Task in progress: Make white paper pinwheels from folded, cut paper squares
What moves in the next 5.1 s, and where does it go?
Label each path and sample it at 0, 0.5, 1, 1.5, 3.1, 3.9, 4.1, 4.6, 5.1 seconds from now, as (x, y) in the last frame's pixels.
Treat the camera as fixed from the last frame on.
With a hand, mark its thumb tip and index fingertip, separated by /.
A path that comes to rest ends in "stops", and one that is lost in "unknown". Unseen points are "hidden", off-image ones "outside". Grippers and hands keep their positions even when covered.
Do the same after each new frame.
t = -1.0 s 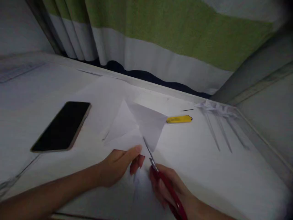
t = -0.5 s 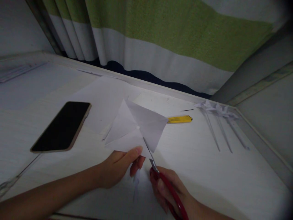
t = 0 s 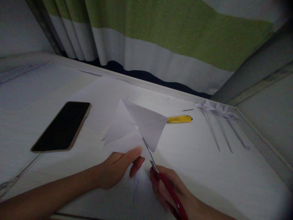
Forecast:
white creased paper square: (136, 128) (139, 130) (141, 132) (140, 132) (149, 152) (140, 129) (136, 123) (130, 118) (132, 121)
red-handled scissors: (161, 180) (162, 180) (162, 180) (161, 179) (176, 148) (174, 160) (172, 168) (166, 178) (168, 178)
left hand: (141, 150)/(131, 175) (143, 153)/(131, 176) (143, 153)/(130, 177) (143, 155)/(130, 180) (141, 178)/(123, 178) (143, 149)/(133, 176) (138, 144)/(130, 167) (135, 138)/(134, 161) (137, 141)/(131, 164)
right hand: (158, 183)/(155, 189) (160, 183)/(158, 197) (160, 186)/(156, 190) (159, 184)/(158, 195) (162, 159)/(168, 152) (171, 158)/(163, 165) (171, 170)/(161, 176) (163, 181)/(156, 193) (165, 180)/(157, 193)

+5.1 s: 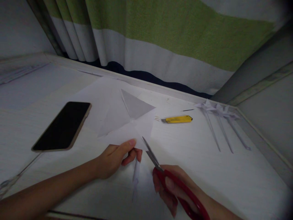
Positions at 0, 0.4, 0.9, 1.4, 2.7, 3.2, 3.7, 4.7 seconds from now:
white creased paper square: (132, 120) (132, 121) (133, 121) (133, 122) (134, 124) (134, 125) (135, 126) (137, 129)
red-handled scissors: (168, 178) (167, 178) (167, 178) (166, 178) (164, 177) stops
left hand: (137, 140)/(130, 164) (137, 140)/(128, 164) (138, 142)/(129, 165) (137, 142)/(128, 164) (139, 144)/(128, 167) (139, 146)/(129, 168) (139, 146)/(129, 168) (141, 150)/(130, 171)
right hand: (164, 179)/(156, 193) (164, 180)/(156, 193) (163, 179)/(155, 193) (161, 177)/(163, 197) (163, 183)/(158, 191) (158, 180)/(159, 192) (160, 182)/(158, 189) (161, 182)/(158, 190)

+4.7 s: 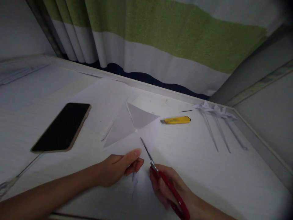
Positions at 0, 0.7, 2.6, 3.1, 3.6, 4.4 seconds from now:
white creased paper square: (136, 130) (137, 131) (143, 152) (149, 151) (149, 144) (144, 136)
red-handled scissors: (161, 176) (160, 177) (176, 148) (177, 147) (176, 160) (171, 161)
left hand: (140, 151)/(129, 171) (141, 151)/(129, 172) (128, 168)/(129, 168) (139, 174)/(121, 179) (153, 171)/(153, 176) (146, 157)/(138, 183)
right hand: (159, 182)/(157, 190) (156, 182)/(156, 189) (173, 153)/(165, 151) (161, 155)/(167, 150) (157, 161)/(163, 163) (163, 162)/(160, 168)

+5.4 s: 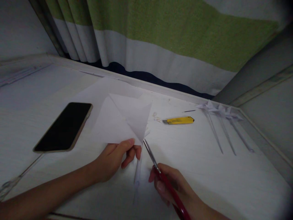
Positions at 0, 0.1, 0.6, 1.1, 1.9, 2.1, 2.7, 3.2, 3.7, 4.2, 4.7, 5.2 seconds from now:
white creased paper square: (125, 119) (124, 118) (130, 125) stops
left hand: (134, 139)/(127, 164) (133, 139)/(127, 163) (140, 147)/(131, 170) (139, 144)/(135, 168) (140, 146)/(134, 172) (139, 145)/(135, 171) (140, 146)/(136, 172) (141, 148)/(137, 172) (141, 147)/(136, 171) (140, 146)/(135, 172) (140, 146)/(133, 171) (140, 146)/(132, 171)
right hand: (150, 189)/(156, 189) (150, 189)/(158, 190) (155, 186)/(155, 191) (155, 187)/(157, 191) (155, 183)/(154, 189) (155, 184)/(154, 189) (156, 181)/(153, 188) (157, 181)/(154, 188) (157, 181)/(154, 189) (159, 184)/(161, 193) (158, 182)/(161, 193) (157, 181)/(158, 192)

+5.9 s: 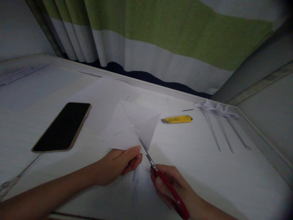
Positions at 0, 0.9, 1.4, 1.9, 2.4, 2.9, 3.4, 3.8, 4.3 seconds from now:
white creased paper square: (133, 126) (137, 130) (138, 131) (138, 133) (139, 134) (138, 135) (138, 135) (137, 133) (135, 132)
red-handled scissors: (160, 175) (160, 177) (160, 179) (160, 179) (160, 180) (160, 181) (161, 181) (163, 182) (176, 158)
left hand: (140, 145)/(129, 171) (142, 150)/(130, 173) (143, 152)/(131, 176) (144, 157)/(132, 180) (143, 157)/(130, 181) (143, 159)/(129, 183) (144, 159)/(130, 183) (143, 153)/(130, 177) (143, 148)/(149, 154)
right hand: (155, 181)/(158, 188) (153, 184)/(155, 187) (155, 182)/(156, 192) (154, 184)/(153, 189) (157, 186)/(157, 194) (154, 186)/(156, 193) (157, 186)/(159, 198) (156, 182)/(158, 197) (178, 164)/(179, 154)

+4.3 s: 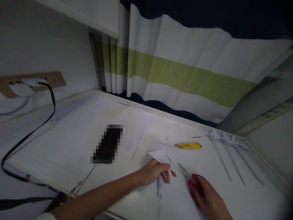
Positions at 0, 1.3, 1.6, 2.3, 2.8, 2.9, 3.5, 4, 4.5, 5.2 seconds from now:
white creased paper square: (163, 153) (166, 155) (164, 155) (170, 167) (168, 166) (169, 166) (168, 168) (167, 167) stops
right hand: (195, 187)/(194, 178) (168, 177)/(162, 170) (167, 174)/(163, 170) (171, 172)/(171, 170) (172, 170)/(172, 170) (172, 170)/(171, 171) (176, 168)/(177, 165) (178, 142)/(174, 138) (172, 141)/(171, 137) (169, 139)/(168, 137)

